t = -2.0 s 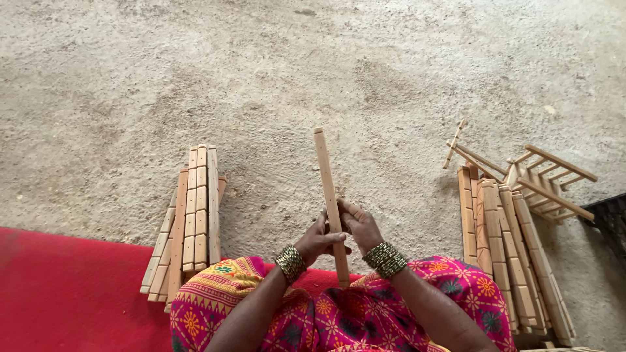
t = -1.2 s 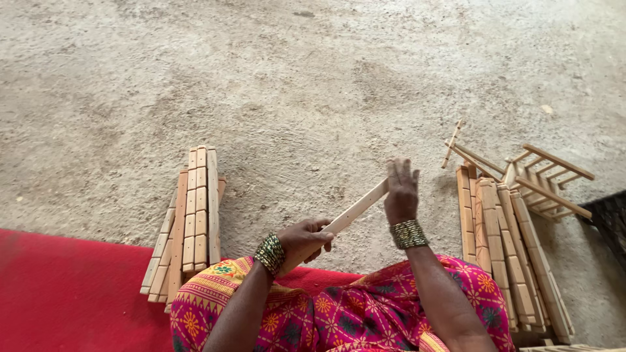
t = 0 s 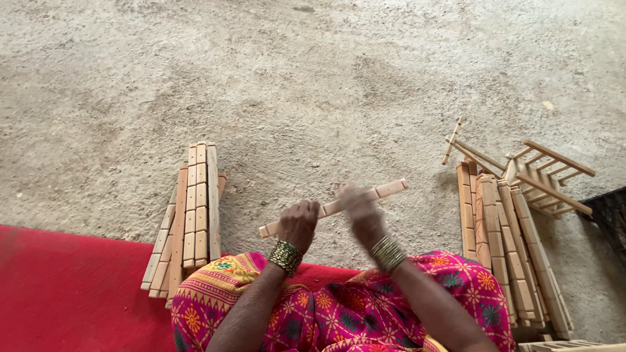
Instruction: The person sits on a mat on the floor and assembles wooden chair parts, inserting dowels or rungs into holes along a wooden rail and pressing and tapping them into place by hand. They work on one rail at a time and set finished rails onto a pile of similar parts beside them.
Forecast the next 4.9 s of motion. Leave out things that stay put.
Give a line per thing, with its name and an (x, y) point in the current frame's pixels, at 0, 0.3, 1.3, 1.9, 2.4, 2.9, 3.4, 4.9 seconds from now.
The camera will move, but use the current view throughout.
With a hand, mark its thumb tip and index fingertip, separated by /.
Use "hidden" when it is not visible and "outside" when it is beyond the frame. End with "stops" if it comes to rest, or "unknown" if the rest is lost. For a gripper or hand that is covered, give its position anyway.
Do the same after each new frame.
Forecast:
notched wooden rail with holes: (333, 207) (326, 202) (327, 205) (341, 208) (341, 213) (346, 224) (330, 211) (305, 206)
left hand: (311, 210)/(311, 209) (304, 205)/(305, 203) (304, 207)/(305, 203) (329, 229)/(323, 220) (332, 227)/(333, 234) (338, 234)/(339, 243) (325, 222)/(331, 223) (315, 221)/(311, 214)
right hand: (346, 196)/(346, 194) (378, 183)/(370, 175) (349, 194)/(345, 187) (331, 214)/(326, 208) (366, 183)/(364, 174) (412, 187)/(411, 158) (336, 210)/(330, 200) (330, 224)/(323, 216)

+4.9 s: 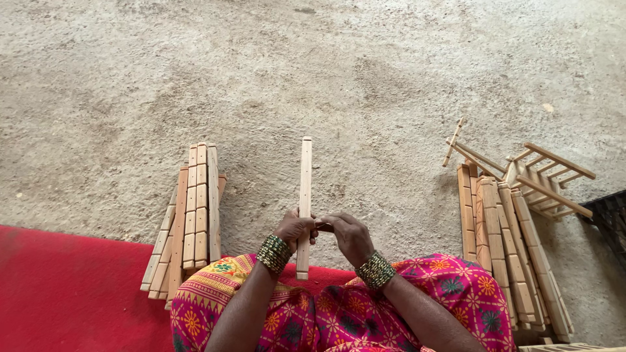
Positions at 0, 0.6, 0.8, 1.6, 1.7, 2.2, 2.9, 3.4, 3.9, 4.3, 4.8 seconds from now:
notched wooden rail with holes: (305, 207) (309, 209) (323, 215) (336, 224) (339, 228) (334, 231) (346, 228) (348, 211) (344, 207) (344, 191) (365, 190)
left hand: (315, 223)/(311, 215) (320, 219)/(318, 216) (328, 230)/(327, 226) (325, 248)/(328, 236) (318, 242)/(325, 236) (311, 226)/(317, 223) (313, 227)/(305, 224) (317, 224)/(303, 218) (319, 221)/(303, 221) (317, 217)/(302, 217) (341, 231)/(335, 235)
right hand: (331, 225)/(323, 218) (346, 206)/(339, 196) (332, 217)/(326, 209) (356, 193)/(354, 194) (371, 198)/(367, 198) (345, 225)/(341, 227) (334, 236)/(331, 220) (369, 193)/(360, 188) (328, 218)/(321, 210) (413, 185)/(414, 174) (376, 189)/(367, 180)

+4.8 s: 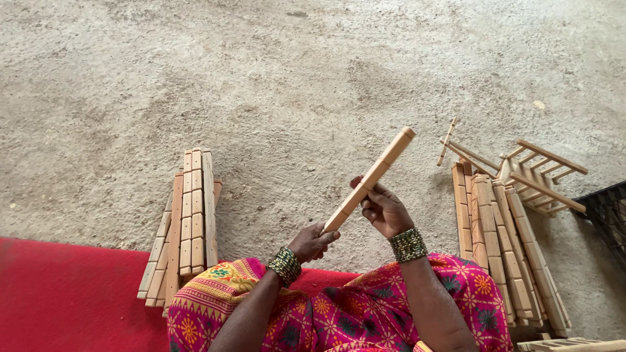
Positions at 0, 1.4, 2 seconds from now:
notched wooden rail with holes: (361, 191) (347, 208) (334, 201)
left hand: (338, 233)/(333, 237) (316, 246)/(324, 224) (320, 222)/(325, 226)
right hand: (372, 190)/(362, 182) (376, 173)/(378, 167) (331, 226)/(323, 216)

